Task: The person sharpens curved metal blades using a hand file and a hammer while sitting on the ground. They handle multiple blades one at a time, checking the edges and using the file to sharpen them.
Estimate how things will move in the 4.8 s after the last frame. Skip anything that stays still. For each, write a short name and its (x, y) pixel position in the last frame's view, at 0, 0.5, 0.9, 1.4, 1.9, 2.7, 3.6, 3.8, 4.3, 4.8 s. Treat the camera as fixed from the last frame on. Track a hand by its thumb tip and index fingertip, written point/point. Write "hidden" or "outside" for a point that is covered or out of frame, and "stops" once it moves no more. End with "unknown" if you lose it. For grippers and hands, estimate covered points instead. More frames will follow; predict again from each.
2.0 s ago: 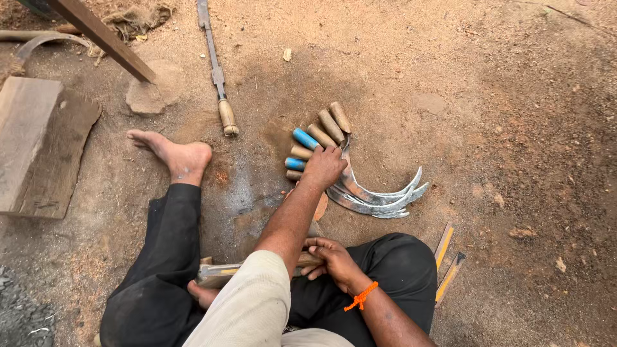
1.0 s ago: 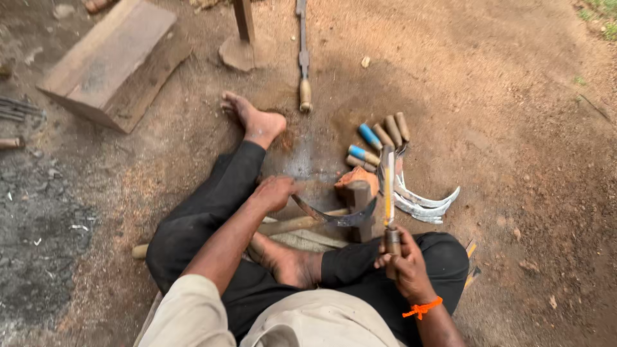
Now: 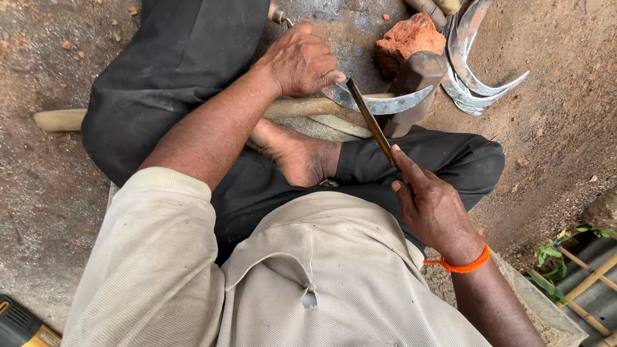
yellow-striped hand file with wooden handle: (378, 133) (371, 118) (371, 64) (388, 135) (385, 133) (388, 127) (354, 75) (382, 127) (381, 126) (360, 82)
left hand: (340, 79)/(321, 72) (343, 83)/(325, 72) (342, 80)/(321, 72) (344, 82)/(325, 71) (345, 88)/(327, 75) (357, 87)/(338, 77) (358, 91)/(339, 82) (357, 91)/(337, 81) (357, 95)/(339, 85) (356, 95)/(339, 86)
right hand: (395, 187)/(397, 147) (386, 172)/(384, 136) (384, 133)/(392, 91) (404, 188)/(406, 142) (396, 183)/(395, 144) (404, 184)/(407, 139) (367, 127)/(367, 88) (395, 180)/(394, 136) (391, 173)/(391, 131) (376, 142)/(376, 101)

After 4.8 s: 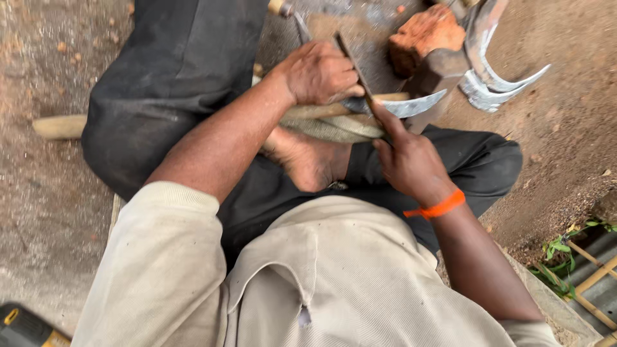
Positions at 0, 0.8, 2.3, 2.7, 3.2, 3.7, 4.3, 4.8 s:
yellow-striped hand file with wooden handle: (364, 87) (388, 134) (358, 78) (357, 81) (362, 69) (386, 127) (362, 93) (383, 132)
left hand: (360, 98)/(342, 89) (360, 89)/(332, 81) (356, 94)/(337, 84) (356, 94)/(338, 83) (350, 90)/(332, 79) (359, 95)/(335, 84) stops
right hand: (380, 148)/(380, 107) (403, 187)/(408, 139) (368, 134)/(372, 93) (372, 137)/(374, 98) (382, 132)/(387, 85) (402, 171)/(399, 132) (379, 150)/(380, 109) (397, 184)/(397, 142)

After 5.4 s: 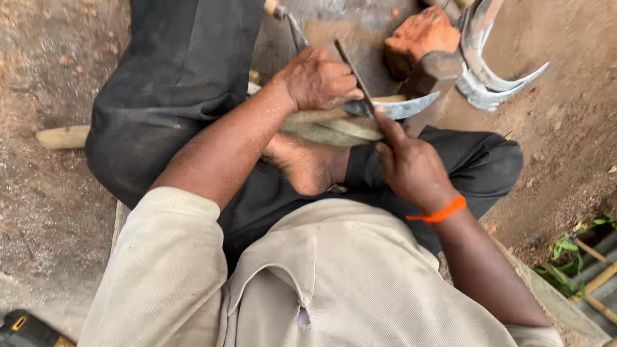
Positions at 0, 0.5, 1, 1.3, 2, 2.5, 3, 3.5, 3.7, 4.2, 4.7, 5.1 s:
yellow-striped hand file with wooden handle: (365, 94) (362, 92) (380, 124) (350, 73) (400, 133) (389, 123) (365, 91) (364, 91) (395, 137) (374, 100) (363, 87) (364, 99)
right hand: (390, 158)/(389, 119) (379, 150)/(382, 113) (393, 180)/(395, 136) (365, 126)/(365, 84) (421, 186)/(419, 143) (402, 165)/(398, 125) (392, 151)/(388, 111) (385, 149)/(383, 110) (412, 189)/(411, 149) (392, 156)/(392, 118) (377, 143)/(378, 104) (380, 146)/(379, 108)

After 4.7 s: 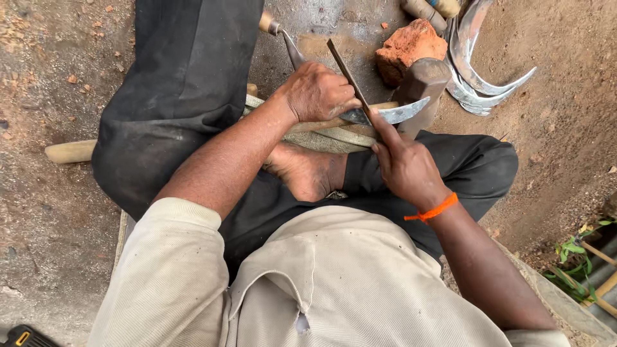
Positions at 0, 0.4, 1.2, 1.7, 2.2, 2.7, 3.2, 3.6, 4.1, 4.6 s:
curved sickle with tan wooden handle: (351, 116) (348, 117) (351, 114) (356, 116) (352, 116) (353, 111) (351, 104) (340, 90) (329, 69) (407, 58)
yellow-striped hand file with wooden handle: (358, 93) (360, 104) (388, 133) (398, 144) (389, 141) (367, 99) (370, 103) (387, 51) (485, 87) (504, 78)
left hand: (358, 104)/(339, 96) (357, 104)/(337, 98) (364, 104)/(343, 96) (363, 105)/(341, 99) (361, 106)/(339, 100) (361, 97)/(340, 92) (361, 96)/(339, 88) (346, 58)/(336, 52) outside (328, 146)/(336, 103)
right hand: (375, 146)/(374, 109) (377, 149)/(374, 113) (406, 179)/(401, 141) (415, 191)/(411, 154) (406, 184)/(401, 146) (386, 149)/(383, 113) (390, 158)/(388, 119) (396, 119)/(406, 78) (445, 140)/(471, 110) (473, 99)/(479, 81)

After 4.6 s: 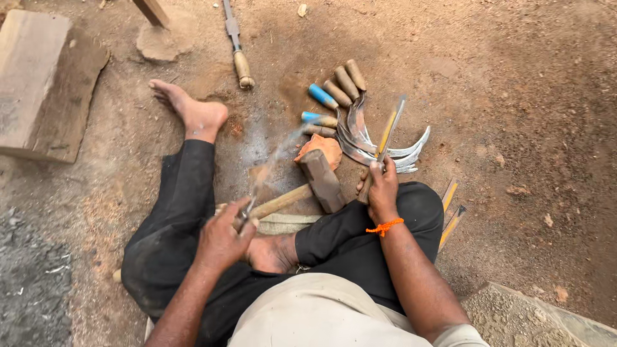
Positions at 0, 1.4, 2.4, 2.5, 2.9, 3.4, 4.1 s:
curved sickle with tan wooden handle: (273, 162) (298, 220) (312, 224) (311, 226) (302, 217) (302, 214) (306, 215)
yellow-striped hand file with wooden handle: (386, 143) (372, 136) (380, 175) (374, 175) (301, 213) (286, 224) (283, 215)
left hand: (254, 221)/(247, 197) (296, 233)/(285, 208) (261, 221)/(271, 209) (262, 225)/(272, 212) (274, 208)/(267, 208) (279, 210)/(270, 210) (281, 208)/(272, 211)
right hand: (373, 163)/(378, 152) (357, 164)/(363, 150) (369, 212)/(380, 189) (366, 213)/(377, 187) (325, 246)/(316, 214) (305, 249)/(295, 222) (303, 243)/(295, 217)

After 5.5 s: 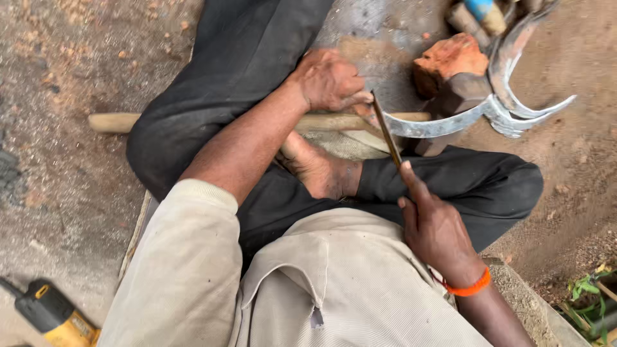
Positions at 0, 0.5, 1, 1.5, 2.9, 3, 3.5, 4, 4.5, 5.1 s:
yellow-striped hand file with wooden handle: (391, 145) (380, 122) (364, 99) (393, 152) (456, 97) (473, 84) (406, 156) (396, 152) (386, 123) (378, 111)
left hand: (368, 101)/(349, 91) (364, 103)/(356, 96) (361, 104)/(346, 94) (371, 105)/(350, 95) (518, 242)/(525, 214) (468, 172)/(472, 146) (374, 108)/(353, 99) (371, 107)/(351, 97) (372, 110)/(360, 100) (370, 108)/(356, 100)
right hand: (401, 201)/(405, 159) (390, 176)/(395, 137) (372, 144)/(375, 104) (406, 203)/(411, 164) (436, 178)/(465, 134) (446, 191)/(475, 145) (422, 213)/(425, 172) (406, 203)/(411, 163) (397, 183)/(402, 144) (390, 170)/(396, 133)

